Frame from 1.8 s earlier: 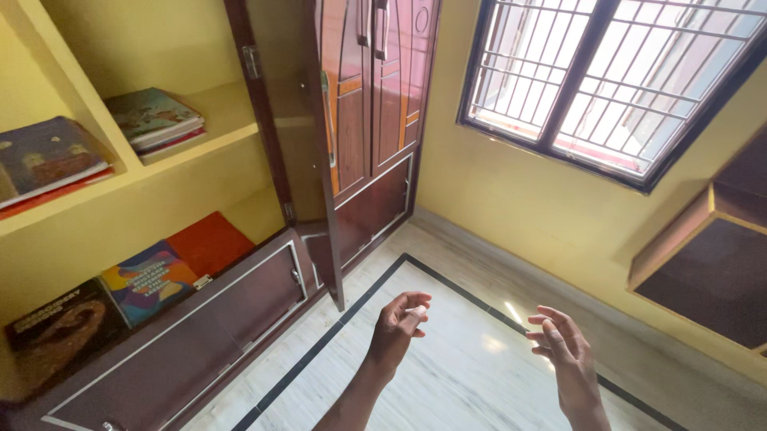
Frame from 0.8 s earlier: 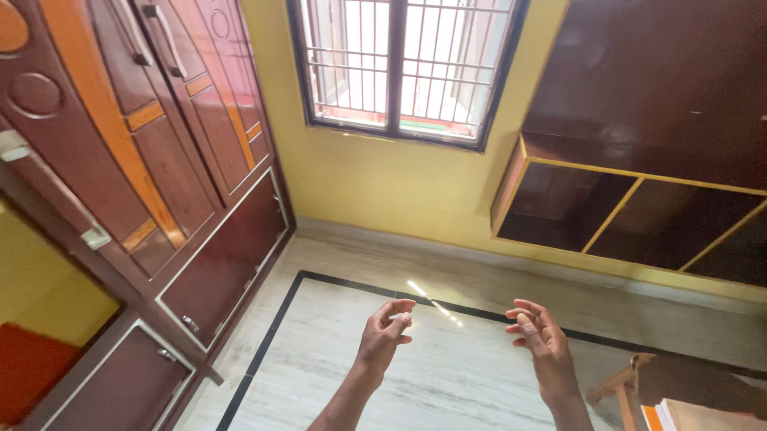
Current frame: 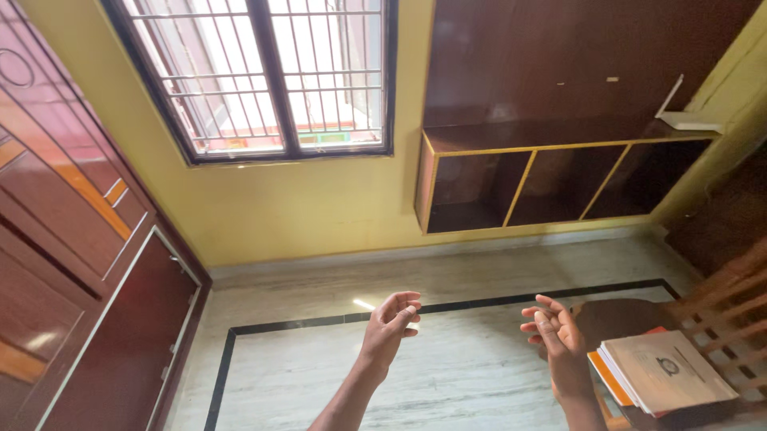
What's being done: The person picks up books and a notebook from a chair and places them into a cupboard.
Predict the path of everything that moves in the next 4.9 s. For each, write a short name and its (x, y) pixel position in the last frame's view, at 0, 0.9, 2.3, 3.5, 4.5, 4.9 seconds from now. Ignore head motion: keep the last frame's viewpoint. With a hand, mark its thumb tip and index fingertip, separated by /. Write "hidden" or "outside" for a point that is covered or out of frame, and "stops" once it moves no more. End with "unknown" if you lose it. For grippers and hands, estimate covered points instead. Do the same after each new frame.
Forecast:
left hand: (413, 307)/(418, 297) (506, 312)/(511, 306) (636, 352)/(641, 346) (637, 321)/(643, 319) (611, 341)/(614, 341) (587, 362)/(588, 358)
right hand: (540, 316)/(536, 300) (637, 350)/(628, 335) outside (751, 388)/(751, 384) (684, 393)/(684, 392) (656, 418)/(657, 419)

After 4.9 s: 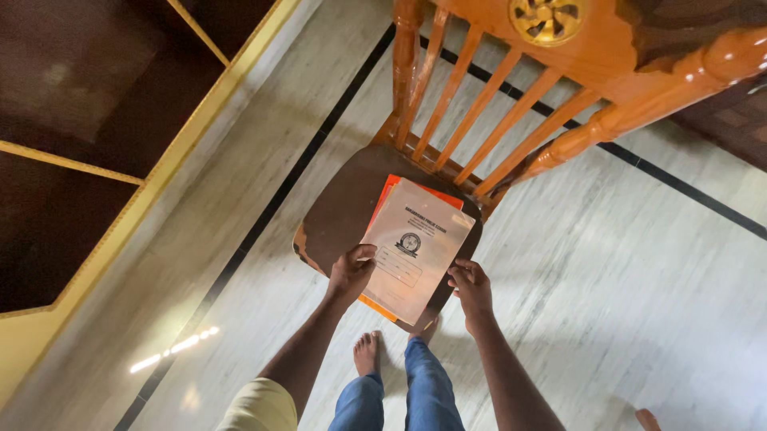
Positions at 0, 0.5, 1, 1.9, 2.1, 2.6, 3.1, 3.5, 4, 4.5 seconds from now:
brown paper-covered school notebook: (407, 250) (416, 239) (417, 235) (404, 281) (398, 297) (362, 333) (287, 384) outside outside outside
left hand: (372, 260)/(373, 249) (366, 257)/(364, 237) (373, 255)/(368, 236) (357, 293)/(353, 274) (354, 304)/(348, 283) (322, 331)/(319, 301) (282, 388)/(254, 338) outside/(223, 379) outside outside
right hand: (453, 271)/(455, 263) (444, 268)/(447, 269) (445, 259)/(451, 252) (461, 269)/(460, 251) (458, 283)/(459, 252) (429, 300)/(436, 243) (386, 303)/(386, 244) (362, 332)/(356, 260) (321, 404)/(305, 326) outside

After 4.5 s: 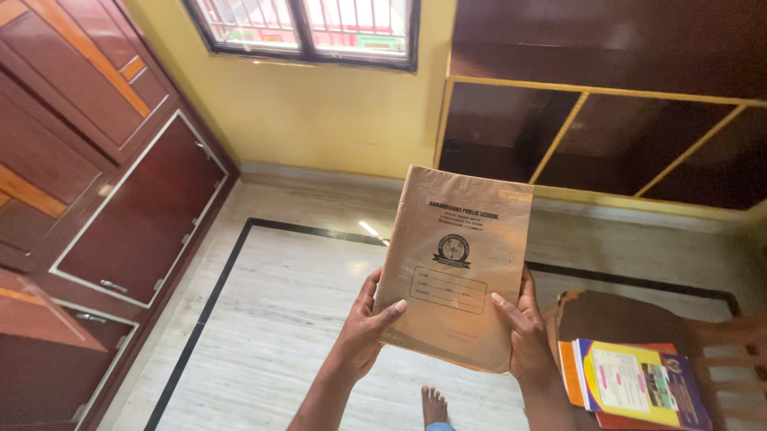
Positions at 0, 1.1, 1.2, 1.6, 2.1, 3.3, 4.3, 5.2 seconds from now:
brown paper-covered school notebook: (452, 267) (319, 268) (311, 265) (247, 272) (154, 342) outside outside outside
left hand: (405, 304)/(393, 267) (299, 322)/(276, 295) (292, 321)/(270, 299) (241, 334)/(217, 311) (159, 405)/(141, 377) outside outside outside
right hand: (497, 297)/(509, 257) (379, 263)/(370, 230) (371, 260)/(363, 228) (321, 258)/(308, 227) (259, 307)/(246, 267) outside/(45, 403) outside outside

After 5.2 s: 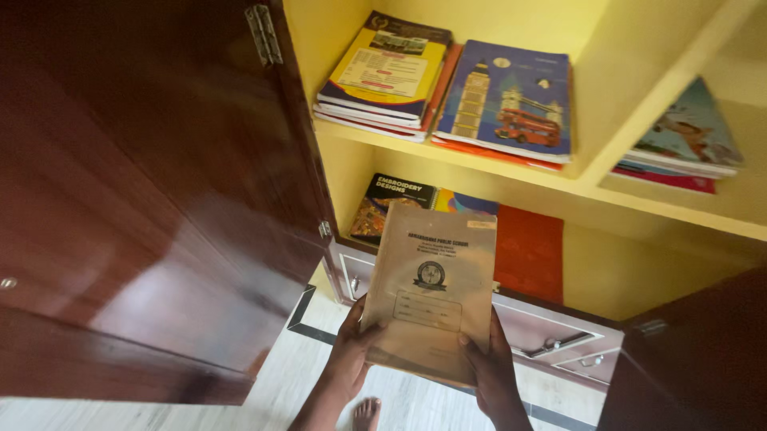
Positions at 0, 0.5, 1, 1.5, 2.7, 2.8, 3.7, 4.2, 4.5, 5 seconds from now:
brown paper-covered school notebook: (429, 290) (399, 241) (394, 218) (392, 211) (386, 218) (386, 218) (395, 219) stops
left hand: (386, 325)/(379, 297) (359, 263)/(361, 246) (358, 238)/(360, 226) (363, 227)/(360, 217) (367, 230)/(356, 226) (366, 231)/(356, 227) (400, 266)/(404, 259) (420, 297)/(426, 291) (450, 330)/(457, 325) (504, 400)/(513, 392)
right hand: (461, 337)/(476, 304) (424, 275)/(437, 252) (414, 237)/(422, 222) (412, 230)/(419, 216) (412, 242)/(415, 233) (413, 240)/(417, 228) (459, 274)/(456, 268) (513, 333)/(514, 323) (550, 386)/(551, 372) outside

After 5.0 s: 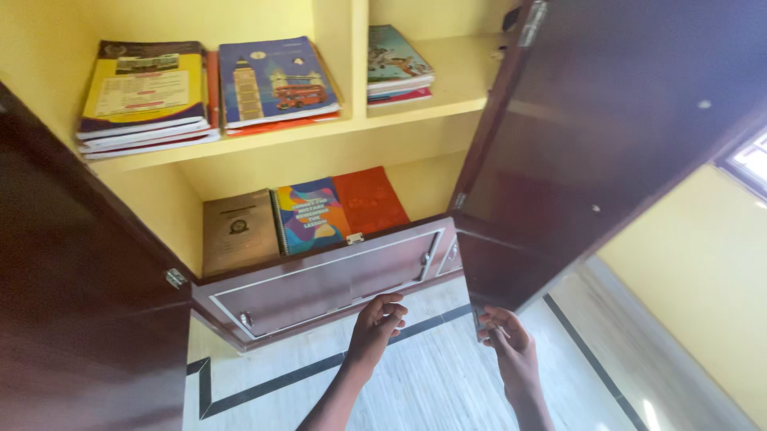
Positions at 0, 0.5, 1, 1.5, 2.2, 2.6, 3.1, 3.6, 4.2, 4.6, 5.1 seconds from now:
left hand: (400, 311)/(403, 301) (465, 329)/(473, 321) (559, 356)/(569, 347) (638, 377)/(649, 370) (723, 387)/(727, 372) outside outside outside outside outside outside
right hand: (490, 327)/(486, 312) (562, 351)/(558, 332) (657, 388)/(650, 369) (760, 428)/(753, 408) outside outside outside outside outside outside unknown

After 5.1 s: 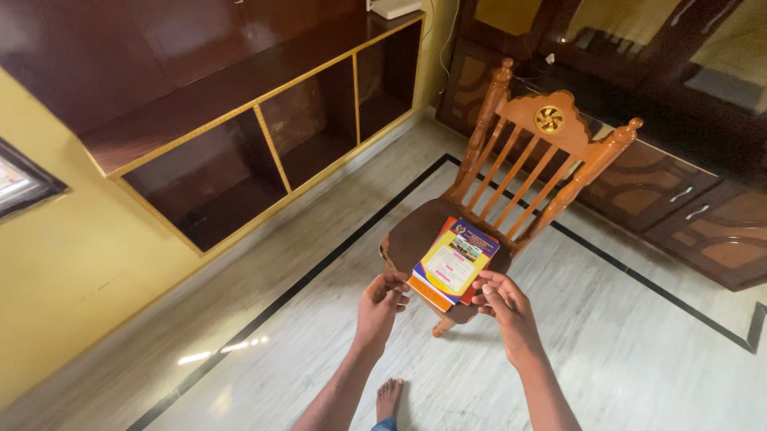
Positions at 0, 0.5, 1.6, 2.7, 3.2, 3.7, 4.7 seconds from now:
left hand: (397, 292)/(406, 280) (409, 267)/(418, 260) (431, 225)/(436, 219) (419, 248)/(419, 243) (415, 265)/(414, 258) (418, 268)/(416, 260) (421, 269)/(418, 260)
right hand: (486, 287)/(477, 276) (504, 271)/(500, 260) (510, 223)/(506, 219) (492, 232)/(487, 231) (469, 265)/(467, 266) (463, 270)/(466, 274) (460, 275)/(465, 276)

